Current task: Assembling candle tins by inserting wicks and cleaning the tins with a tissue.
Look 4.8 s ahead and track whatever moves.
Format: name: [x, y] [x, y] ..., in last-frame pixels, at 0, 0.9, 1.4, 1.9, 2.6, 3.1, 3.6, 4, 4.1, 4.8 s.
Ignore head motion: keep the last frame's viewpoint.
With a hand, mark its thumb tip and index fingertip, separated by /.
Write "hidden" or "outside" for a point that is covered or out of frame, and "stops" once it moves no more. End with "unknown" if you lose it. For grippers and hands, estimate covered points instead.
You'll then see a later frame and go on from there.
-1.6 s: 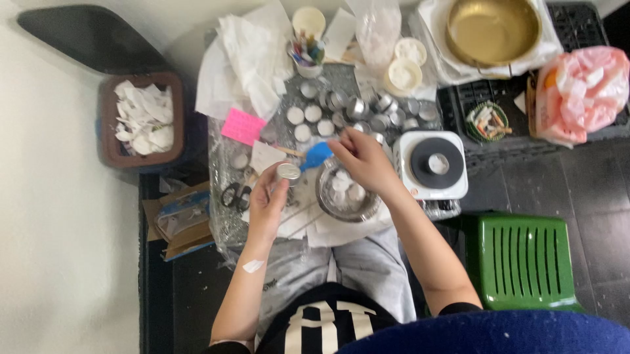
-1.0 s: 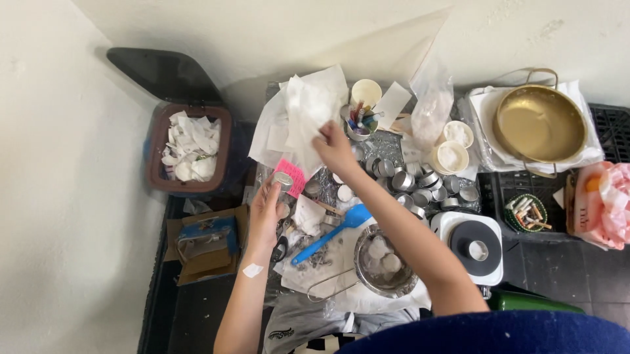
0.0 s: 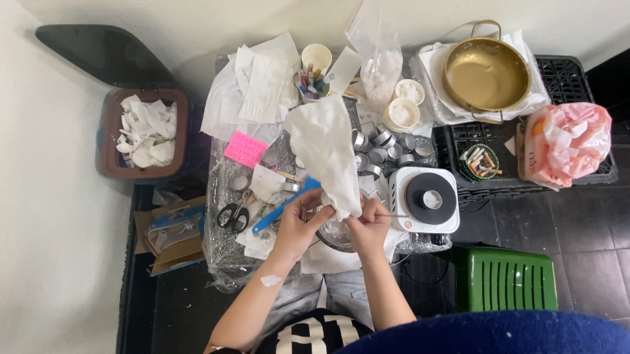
small aluminum candle tin: [323, 195] [337, 207] [342, 223] [350, 227] [442, 173] [447, 179] stops
white tissue: [326, 149] [327, 180] [314, 180] [402, 194] [625, 302] [599, 276] [351, 197] [263, 88] [274, 70] [273, 86]
thin metal pick tool: [399, 215] [409, 209] [405, 212] [499, 289] outside outside [399, 212] [362, 180] [364, 181] [392, 198]
left hand: [332, 210]/[330, 194] [331, 217]/[335, 204] [343, 241]/[339, 211] [346, 247]/[348, 212] [448, 186]/[436, 164] [485, 173]/[455, 165] [334, 211]/[339, 195] [249, 87]/[243, 84] [272, 77]/[254, 70] [321, 235]/[308, 214]
right hand: [343, 211]/[367, 220] [371, 205]/[383, 214] [356, 212]/[381, 219] [460, 230]/[460, 223] outside outside [360, 210]/[384, 220] [353, 189]/[354, 194] [364, 188]/[358, 194] [403, 213]/[400, 205]

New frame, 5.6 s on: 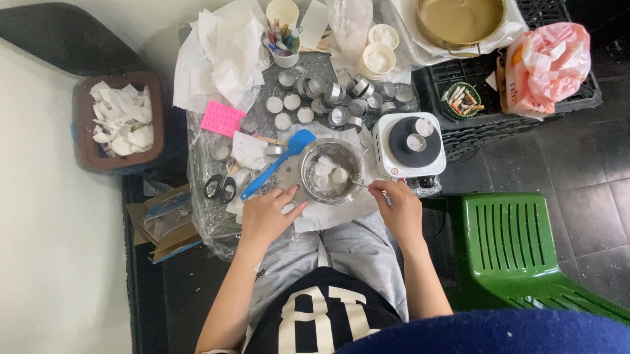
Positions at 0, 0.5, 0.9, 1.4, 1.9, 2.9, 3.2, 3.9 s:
thin metal pick tool: [360, 184] [365, 186] [356, 179] [360, 179] [365, 183] [371, 183] [363, 187] [373, 179]

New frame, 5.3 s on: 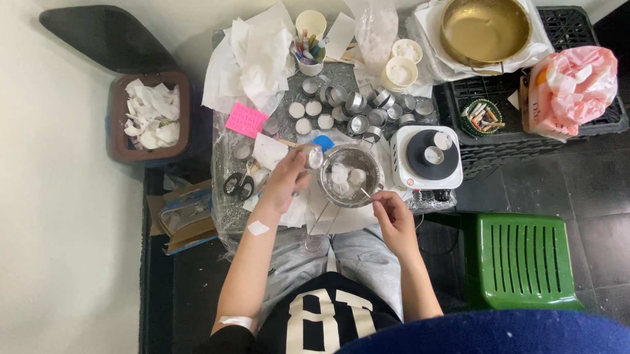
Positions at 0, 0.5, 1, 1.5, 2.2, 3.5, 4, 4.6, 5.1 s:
small aluminum candle tin: [314, 157] [347, 186] [352, 197] [354, 201] [357, 194] [348, 191] stops
left hand: [303, 156]/[312, 147] [335, 186]/[351, 170] [340, 200]/[361, 183] [352, 218]/[360, 188] [353, 215]/[357, 184] [346, 204]/[345, 177] [349, 206]/[345, 178] [348, 207]/[341, 184] [343, 206]/[337, 181]

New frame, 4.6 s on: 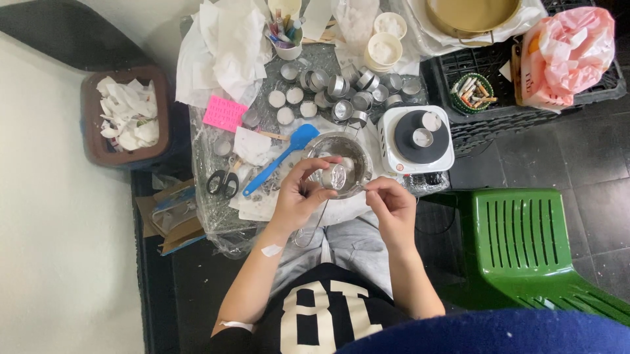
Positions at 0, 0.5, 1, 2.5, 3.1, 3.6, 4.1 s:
small aluminum candle tin: [334, 176] [330, 177] [326, 170] [327, 167] stops
thin metal pick tool: [361, 187] [357, 186] [368, 172] [373, 175] [380, 175] [377, 172] [377, 170]
left hand: [335, 193]/[327, 169] [330, 192]/[322, 167] [327, 181]/[323, 160] [329, 177]/[324, 157] stops
right hand: [369, 192]/[368, 186] [364, 194]/[363, 189] [378, 181]/[378, 175] [382, 177]/[380, 174] [390, 177]/[389, 174] stops

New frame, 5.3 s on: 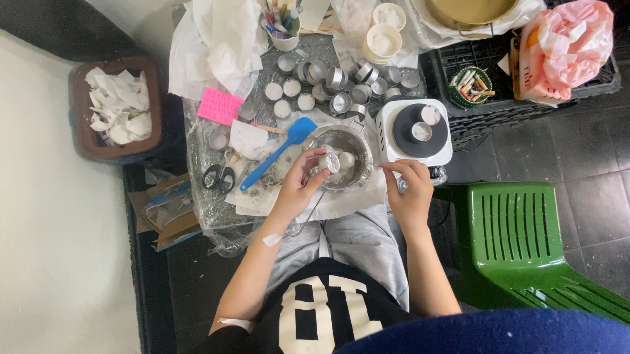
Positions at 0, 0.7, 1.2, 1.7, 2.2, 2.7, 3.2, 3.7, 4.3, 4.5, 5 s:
small aluminum candle tin: [329, 163] [336, 181] [341, 189] [339, 187] [338, 183] [336, 182] [336, 182] [335, 180] [326, 172] [318, 172] [304, 172]
thin metal pick tool: [377, 165] [356, 176] [362, 179] [369, 182] [352, 171] [348, 181] [343, 182] [349, 184] [368, 176] hidden hidden
left hand: [328, 173]/[324, 153] [334, 196]/[335, 169] [342, 205]/[340, 175] [345, 200]/[341, 174] [343, 201]/[339, 170] [339, 197]/[340, 169] [340, 196]/[338, 167] [339, 196]/[337, 168] [320, 175]/[326, 161] [313, 175]/[320, 161] [300, 177]/[302, 162]
right hand: [385, 171]/[383, 166] [341, 193]/[345, 178] [348, 192]/[341, 184] [350, 194]/[351, 190] [358, 174]/[355, 169] [360, 186]/[355, 178] [354, 186]/[352, 179] [357, 190]/[353, 184] [369, 184]/[368, 183] [356, 175]/[370, 183] [354, 179]/[348, 171]

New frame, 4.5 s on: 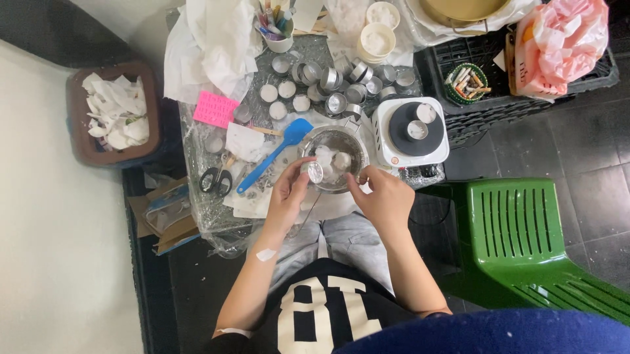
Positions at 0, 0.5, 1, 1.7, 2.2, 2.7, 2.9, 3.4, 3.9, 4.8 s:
white tissue: [227, 45] [227, 45] [227, 45] [223, 40] [218, 68] [292, 117] [282, 153] [307, 163] [307, 192] [322, 158]
small aluminum candle tin: [313, 172] [299, 172] [259, 167] [225, 137] [214, 118] hidden hidden hidden hidden [319, 178]
left hand: [308, 175]/[315, 161] [295, 178]/[297, 163] [244, 164]/[258, 156] [211, 138]/[227, 133] [199, 116]/[217, 115] [270, 148]/[269, 129] [304, 177]/[307, 166] [318, 184]/[321, 178] [334, 209]/[332, 192] [332, 192]/[318, 163]
right hand: [351, 174]/[365, 181] [349, 179]/[343, 170] [281, 133]/[278, 116] [234, 51]/[243, 52] [237, 77]/[242, 78] [312, 174]/[300, 152] [319, 192]/[304, 169] [341, 183]/[340, 177] [336, 192]/[335, 189] [338, 186]/[340, 163]

